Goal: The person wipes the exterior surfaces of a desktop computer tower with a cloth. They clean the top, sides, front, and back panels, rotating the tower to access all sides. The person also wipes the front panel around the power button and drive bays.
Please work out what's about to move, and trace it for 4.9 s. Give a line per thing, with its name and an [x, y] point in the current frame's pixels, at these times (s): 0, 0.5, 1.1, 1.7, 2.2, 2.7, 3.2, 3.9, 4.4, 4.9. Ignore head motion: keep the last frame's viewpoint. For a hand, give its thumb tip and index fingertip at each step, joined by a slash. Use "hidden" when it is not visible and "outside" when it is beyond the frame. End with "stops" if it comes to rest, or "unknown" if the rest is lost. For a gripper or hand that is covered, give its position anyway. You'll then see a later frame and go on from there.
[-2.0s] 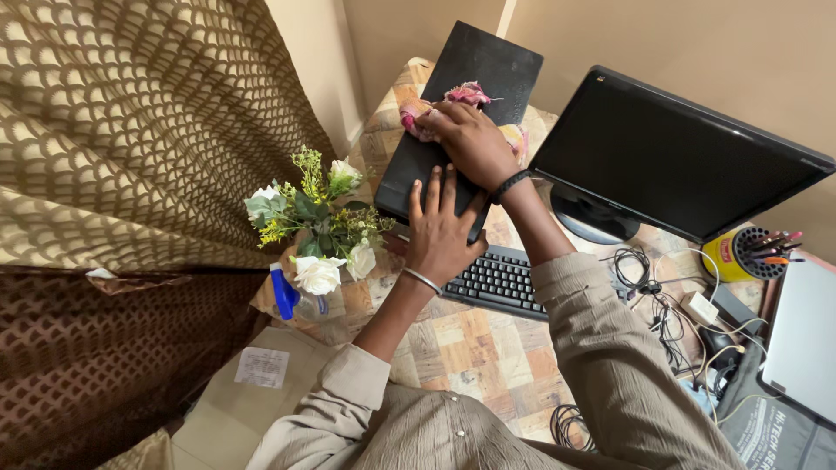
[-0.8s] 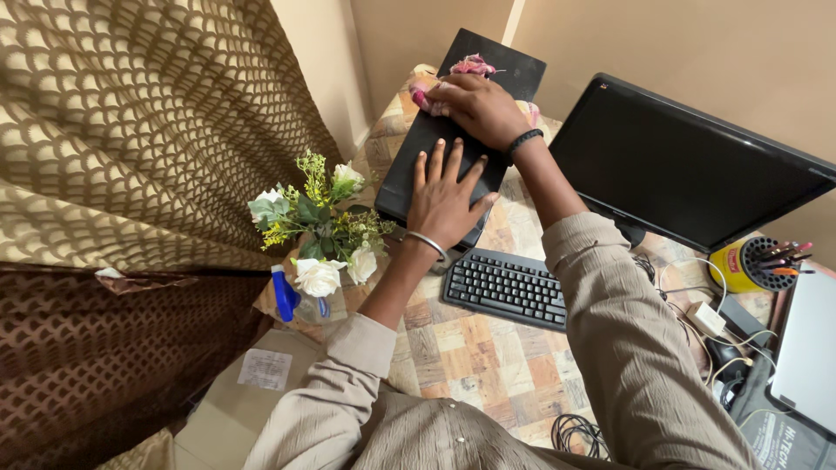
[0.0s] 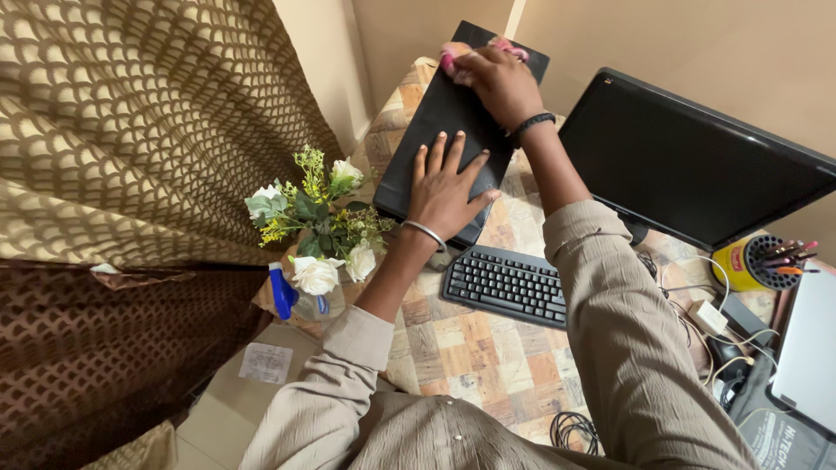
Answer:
pink patterned cloth: [475, 57] [476, 50] [504, 43] [486, 36] [477, 34] [507, 55] [527, 52] [522, 67] [502, 114] [496, 119]
left hand: [497, 194]/[484, 152] [489, 199]/[481, 155] [485, 196]/[479, 152] [487, 196]/[483, 152] [486, 195]/[483, 151] [488, 193]/[483, 148] [487, 192]/[482, 146] [488, 189]/[483, 145] [489, 187]/[478, 133] [486, 188]/[465, 119]
right hand: [467, 78]/[461, 60] [471, 72]/[461, 55] [491, 58]/[489, 46] [470, 46]/[462, 34] [458, 47]/[452, 34] [493, 75]/[486, 60] [519, 70]/[511, 51] [516, 85]/[506, 68] [497, 140]/[487, 121] [490, 143]/[480, 126]

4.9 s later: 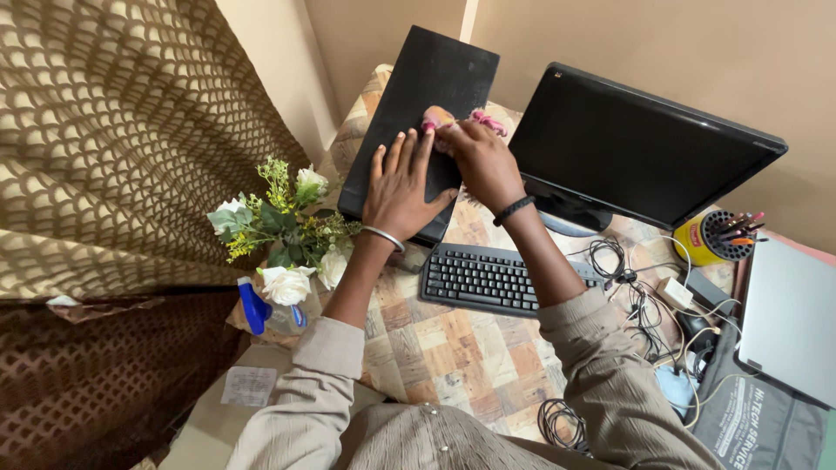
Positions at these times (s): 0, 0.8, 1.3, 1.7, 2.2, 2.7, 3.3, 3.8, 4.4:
pink patterned cloth: [456, 125] [447, 131] [436, 135] [446, 146] [440, 160] [442, 151] [447, 149] [449, 182] [435, 188]
left hand: [453, 193]/[426, 128] [457, 195]/[422, 122] [460, 197]/[418, 119] [472, 184]/[446, 146] [441, 193]/[437, 166] [472, 198]/[461, 164] [459, 174]/[457, 154] [451, 210]/[450, 191] [435, 209]/[430, 190]
right hand: [453, 149]/[441, 133] [440, 156]/[434, 137] [432, 153]/[436, 103] [464, 98]/[459, 73] [445, 107]/[457, 68] [449, 103]/[454, 70] [448, 105]/[455, 72] [453, 105]/[461, 73] [455, 109]/[462, 78]

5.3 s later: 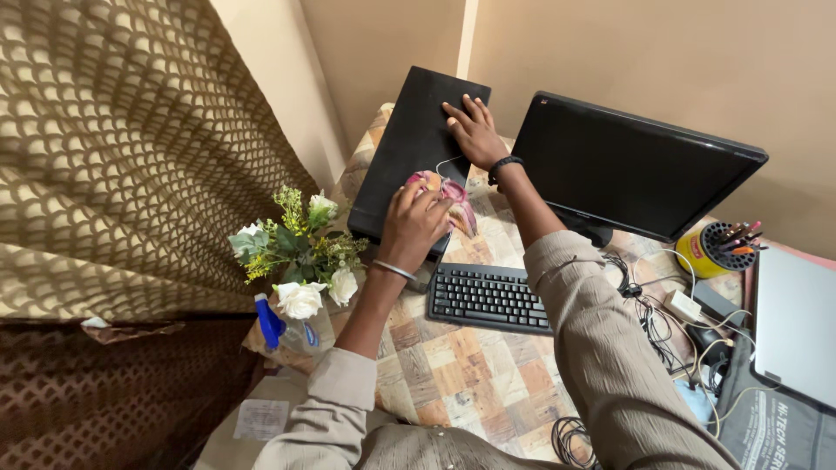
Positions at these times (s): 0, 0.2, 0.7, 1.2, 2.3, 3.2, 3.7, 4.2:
pink patterned cloth: [444, 196] [421, 206] [440, 210] [431, 208] [420, 218] [398, 206] [399, 187] [414, 196]
left hand: [447, 223]/[446, 203] [422, 222]/[419, 202] [447, 236]/[446, 215] [441, 227]/[437, 208] [423, 232]/[421, 215] [402, 223]/[398, 205] [395, 181]/[386, 158] [395, 224]/[391, 204]
right hand: [452, 123]/[447, 105] [450, 124]/[446, 107] [449, 124]/[444, 105] [447, 122]/[443, 104] [444, 123]/[441, 104] [443, 124]/[444, 106] [411, 205]/[404, 172] [417, 222]/[426, 188]

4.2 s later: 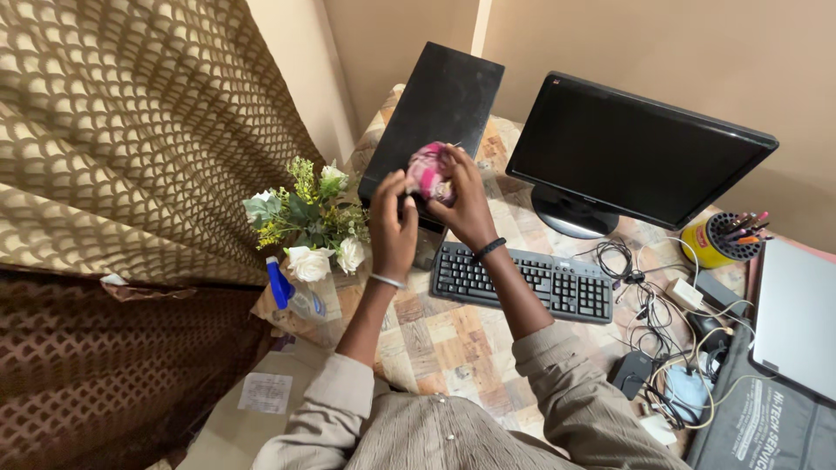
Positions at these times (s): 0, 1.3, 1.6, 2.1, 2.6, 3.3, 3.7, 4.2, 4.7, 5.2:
pink patterned cloth: [430, 172] [450, 186] [450, 182] [451, 184] [470, 165] [474, 176] [467, 200] [467, 195] [469, 173] [472, 167]
black computer tower: [434, 137] [428, 141] [428, 138] [428, 140] [440, 142] [438, 156] [436, 161] [437, 158] stops
left hand: [409, 199]/[407, 179] [453, 225]/[432, 197] [454, 214]/[435, 189] [451, 216]/[438, 191] [457, 228]/[446, 202] [450, 249]/[437, 222] [451, 256]/[440, 228] [452, 252]/[438, 224] [453, 237]/[438, 207] [450, 232]/[439, 204]
right hand: [431, 199]/[442, 165] [451, 211]/[455, 180] [452, 205]/[455, 174] [451, 206]/[455, 178] [468, 187]/[474, 160] [471, 199]/[475, 171] [468, 222]/[472, 193] [464, 216]/[471, 184] [467, 196]/[474, 167] [470, 188]/[477, 159]

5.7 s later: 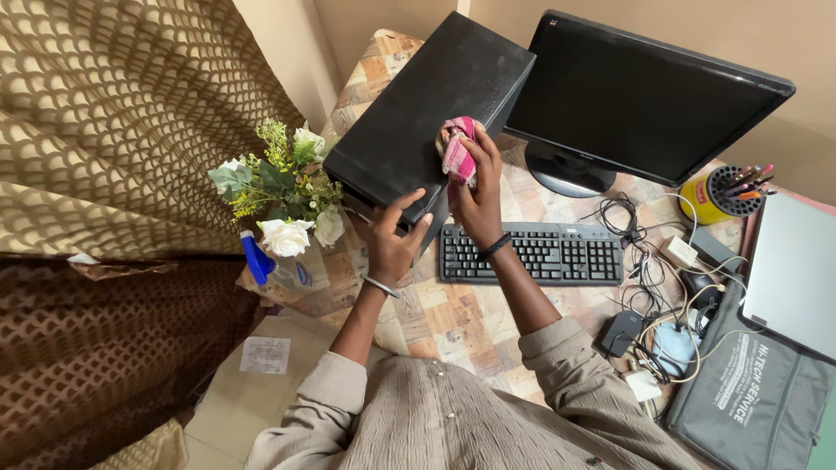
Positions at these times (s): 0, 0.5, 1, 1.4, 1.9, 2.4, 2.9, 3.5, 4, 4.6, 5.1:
pink patterned cloth: [457, 148] [454, 150] [439, 147] [448, 127] [447, 122] [446, 124] [468, 111] [435, 127] [424, 137] [428, 147] [465, 124]
black computer tower: [431, 125] [444, 131] [441, 132] [435, 136] [431, 142] stops
left hand: [429, 217]/[421, 192] [418, 214]/[412, 190] [404, 196]/[397, 177] [387, 186]/[382, 172] [381, 184]/[377, 173] [371, 191]/[367, 179] [373, 187]/[368, 171] [378, 182]/[370, 154] [389, 165]/[397, 137] [403, 172]/[395, 130] [403, 171]/[402, 121]
right hand: [456, 171]/[463, 139] [451, 176]/[458, 141] [444, 182]/[436, 149] [452, 161]/[446, 125] [454, 155]/[447, 118] [453, 158]/[444, 122] [470, 151]/[464, 110] [441, 163]/[426, 130] [428, 176]/[413, 142] [429, 187]/[424, 150] [460, 165]/[462, 123]

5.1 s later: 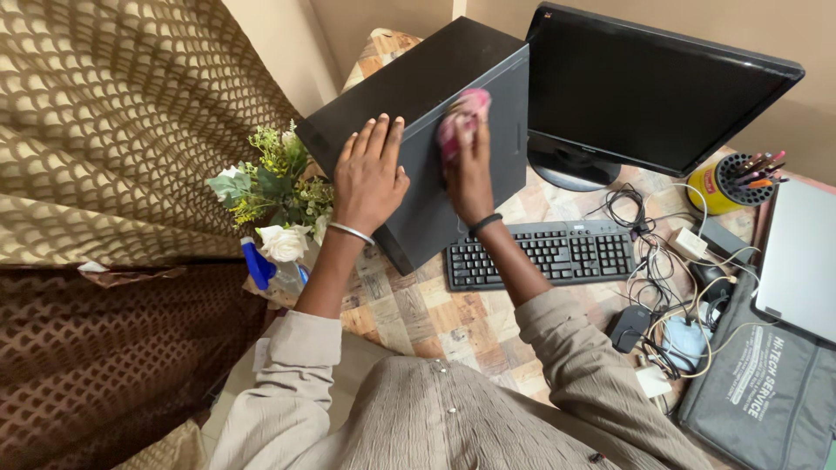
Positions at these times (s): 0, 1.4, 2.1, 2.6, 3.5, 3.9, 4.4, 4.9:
pink patterned cloth: [462, 120] [486, 87] [468, 110] [458, 126] [428, 137] [391, 165] [376, 170] [360, 176]
left hand: [400, 169]/[397, 119] [408, 169]/[399, 117] [402, 168]/[396, 117] [390, 157]/[390, 118] [385, 138]/[382, 117] [379, 119]/[376, 107] stops
right hand: [458, 161]/[458, 119] [483, 131]/[492, 80] [462, 148]/[469, 107] [453, 166]/[456, 125] [429, 179]/[422, 137] [408, 200]/[386, 168] [396, 203]/[369, 172] [380, 204]/[352, 176]

